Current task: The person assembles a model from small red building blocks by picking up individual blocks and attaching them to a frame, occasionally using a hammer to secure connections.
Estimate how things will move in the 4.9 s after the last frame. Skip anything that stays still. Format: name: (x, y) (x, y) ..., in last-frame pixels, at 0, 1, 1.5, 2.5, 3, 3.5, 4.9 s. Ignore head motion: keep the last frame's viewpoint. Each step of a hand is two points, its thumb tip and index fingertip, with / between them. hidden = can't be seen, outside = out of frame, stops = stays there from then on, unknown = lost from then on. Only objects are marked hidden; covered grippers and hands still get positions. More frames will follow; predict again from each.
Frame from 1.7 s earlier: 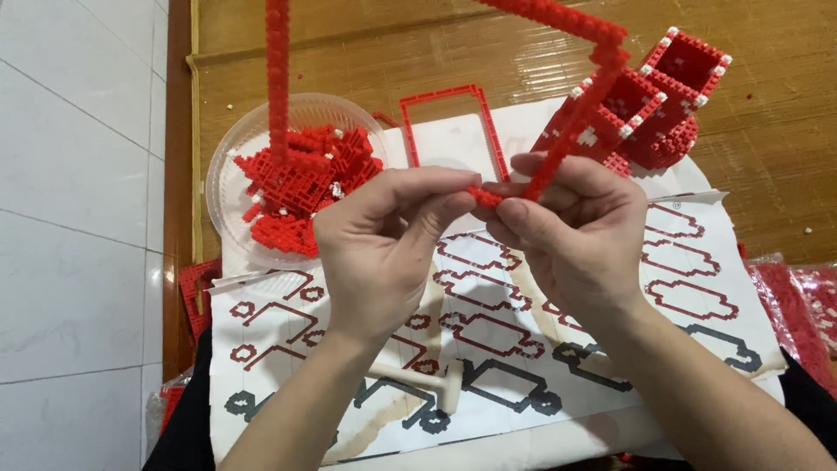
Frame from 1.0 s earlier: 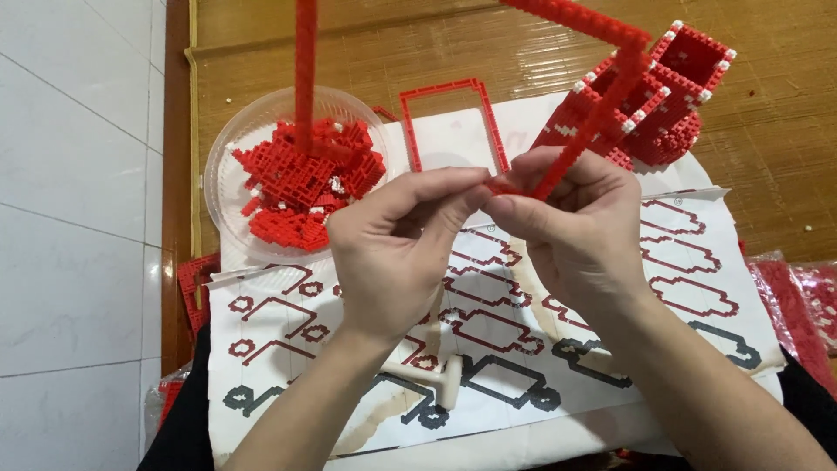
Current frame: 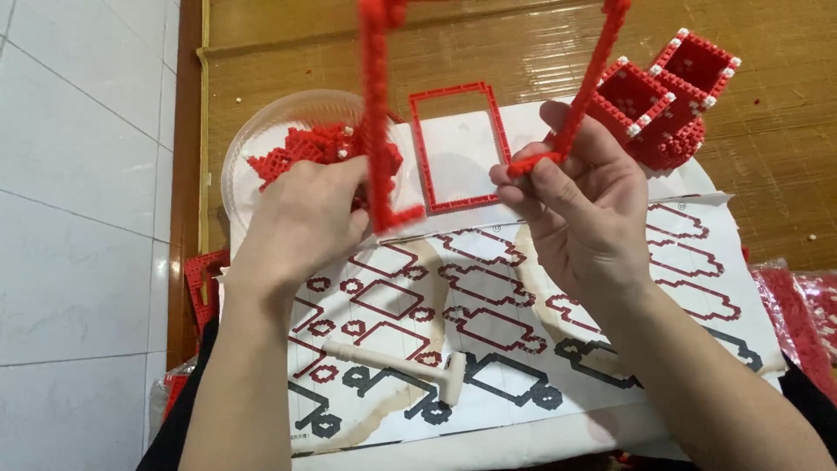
open red block frame: (588, 81) (592, 93) (608, 90) (628, 107) (630, 108) (629, 106) (558, 327)
small cream hammer: (405, 366) (405, 366) (405, 366) (405, 366) (405, 366) (405, 366) (432, 355)
left hand: (390, 203)/(378, 204) (475, 209)/(470, 191) (383, 204)/(351, 238) (474, 210)/(473, 195) (473, 210)/(472, 199) (474, 207)/(473, 197) (403, 357)/(424, 341)
right hand: (539, 168)/(544, 111) (549, 183)/(555, 135) (542, 171)/(556, 135) (546, 207)/(548, 192) (541, 207)/(546, 188) (539, 205)/(545, 187) (456, 265)/(438, 260)

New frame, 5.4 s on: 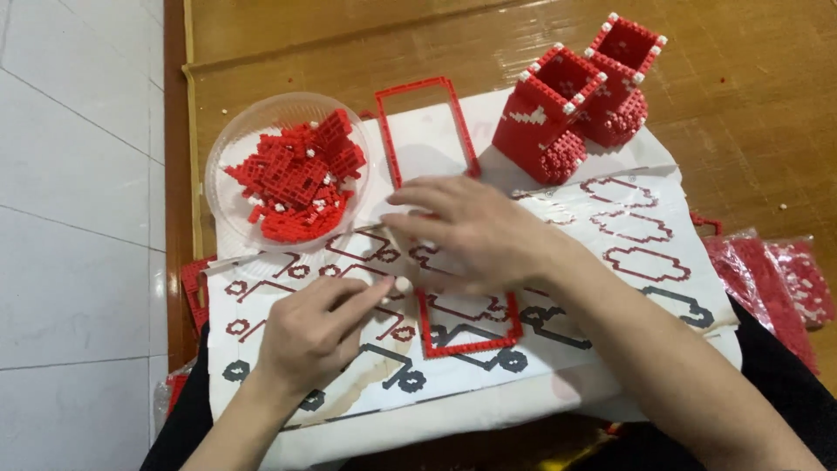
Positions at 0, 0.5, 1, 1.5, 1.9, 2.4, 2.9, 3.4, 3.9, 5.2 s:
open red block frame: (511, 298) (503, 332) (509, 294) (505, 273) (497, 283) (524, 282) (540, 285) (472, 336) (426, 303) (454, 250)
small cream hammer: (395, 288) (397, 310) (388, 309) (399, 222) (443, 199) (377, 270) (327, 300) stops
left hand: (360, 296)/(389, 282) (382, 326)/(392, 294) (367, 327)/(385, 299) (355, 266)/(391, 226) (411, 252)/(435, 199) (334, 298)/(367, 265) (305, 200)/(339, 196) (305, 183)/(314, 172) (309, 209)/(318, 197) (423, 200)/(432, 197)
right hand: (417, 286)/(383, 221) (424, 369)/(387, 214) (435, 294)/(405, 206) (460, 220)/(454, 205) (479, 223)/(468, 219) (488, 222)/(459, 204) (451, 246)/(444, 238) (460, 241)/(447, 229) (448, 225)/(441, 211) (483, 204)/(469, 180)

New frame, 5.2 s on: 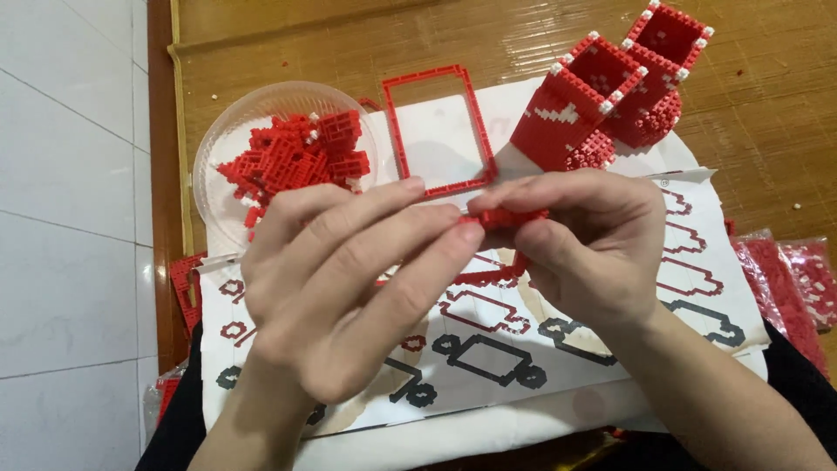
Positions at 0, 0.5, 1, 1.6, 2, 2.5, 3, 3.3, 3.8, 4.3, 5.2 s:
open red block frame: (484, 276) (515, 267) (509, 278) (505, 261) (481, 310) (477, 275) (409, 212) (483, 235) (522, 256) (508, 267) (502, 279)
small red block: (471, 224) (487, 254) (487, 249) (483, 233) (464, 210) (483, 237) (491, 268) (446, 233) hidden hidden hidden
left hand: (462, 230)/(474, 228) (452, 288)/(476, 265) (452, 289)/(479, 258) (455, 268)/(474, 238) (437, 220)/(456, 202) (455, 232)/(471, 218) (468, 259)/(480, 252) (444, 222)/(448, 214) (460, 235)/(493, 214) (438, 236)/(489, 221) (462, 239)/(492, 226)
right hand: (526, 230)/(509, 200) (546, 257)/(532, 231) (545, 249)/(533, 219) (533, 238)/(523, 213) (501, 192)/(486, 178) (489, 241)/(485, 211) (517, 238)/(503, 215) (490, 216)/(491, 162) (537, 209)/(530, 183) (528, 222)/(526, 199) (525, 219)/(521, 192)

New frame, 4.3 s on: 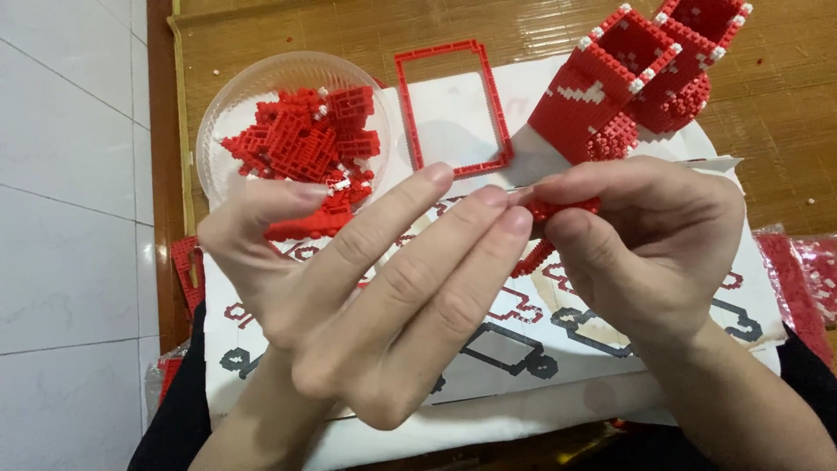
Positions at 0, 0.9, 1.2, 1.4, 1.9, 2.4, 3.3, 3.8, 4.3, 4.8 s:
open red block frame: (534, 259) (527, 272) (521, 274) (513, 278) (509, 277) (481, 250) (455, 250) (483, 336) (475, 342) (478, 313)
left hand: (466, 224)/(520, 208) (493, 228)/(522, 214) (492, 213)/(518, 199) (485, 209)/(513, 197) (486, 196)/(505, 189) (450, 169)/(459, 163) (508, 346)/(510, 337) (453, 262)/(482, 228) (443, 268)/(470, 237) (457, 222)/(460, 196)
right hand: (552, 211)/(550, 186) (549, 207)/(545, 178) (543, 204)/(538, 172) (540, 205)/(532, 175) (526, 189)/(522, 165) (476, 180)/(478, 137) (500, 146)/(499, 126) (559, 232)/(571, 215) (548, 231)/(562, 215) (495, 232)/(531, 209)

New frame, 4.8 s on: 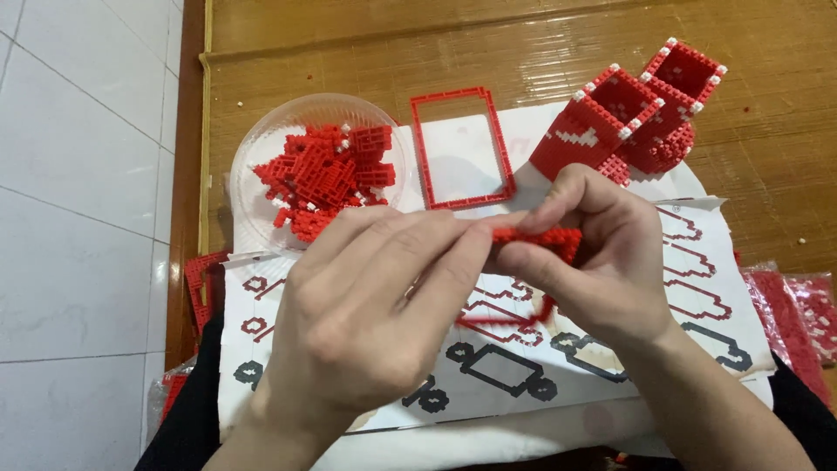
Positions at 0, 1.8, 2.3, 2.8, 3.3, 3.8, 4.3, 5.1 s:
open red block frame: (490, 322) (525, 272) (516, 285) (507, 301) (514, 284) (468, 293) (474, 277) (558, 345)
small white block: hidden (351, 220) (355, 207) (359, 194) (350, 182) hidden hidden hidden
left hand: (478, 242)/(480, 221) (368, 342)/(383, 303) (356, 222)/(368, 193) (353, 196)/(352, 194) (335, 189)/(346, 184) (338, 181)/(354, 169) (338, 179)/(360, 166) (361, 238)/(353, 210)
right hand: (505, 255)/(536, 236) (647, 177)/(627, 175) unknown

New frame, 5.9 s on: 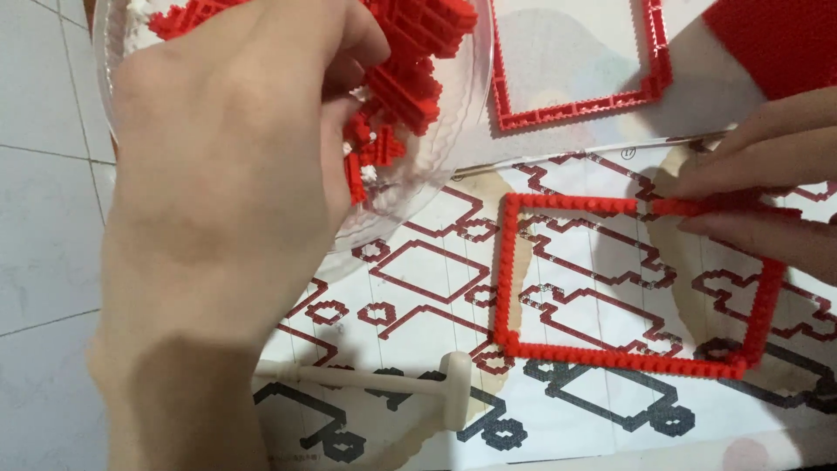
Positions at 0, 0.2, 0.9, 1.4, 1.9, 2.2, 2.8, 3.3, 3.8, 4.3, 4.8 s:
open red block frame: (621, 360) (619, 361) (582, 347) (588, 361) (636, 384) (745, 346) (749, 206) (677, 183) (645, 152) (661, 263) (654, 257)
left hand: (357, 114)/(362, 78) (338, 114)/(362, 78) (328, 112)/(378, 74) (322, 111)/(376, 80) (344, 144)/(390, 121) (342, 156)/(383, 140) (333, 176)/(371, 166) (326, 169)/(367, 168) (329, 155)/(355, 140) (379, 185)/(371, 169) (248, 200)/(357, 152)
right hand: (715, 241)/(666, 181) (722, 247)/(667, 181) (688, 241)/(659, 187) (703, 245)/(618, 178) (695, 238)/(614, 213) (627, 318)/(604, 212) (591, 395)/(652, 347) (669, 385)/(668, 359) (711, 388)/(767, 381) outside/(804, 148) (788, 29)/(759, 37)

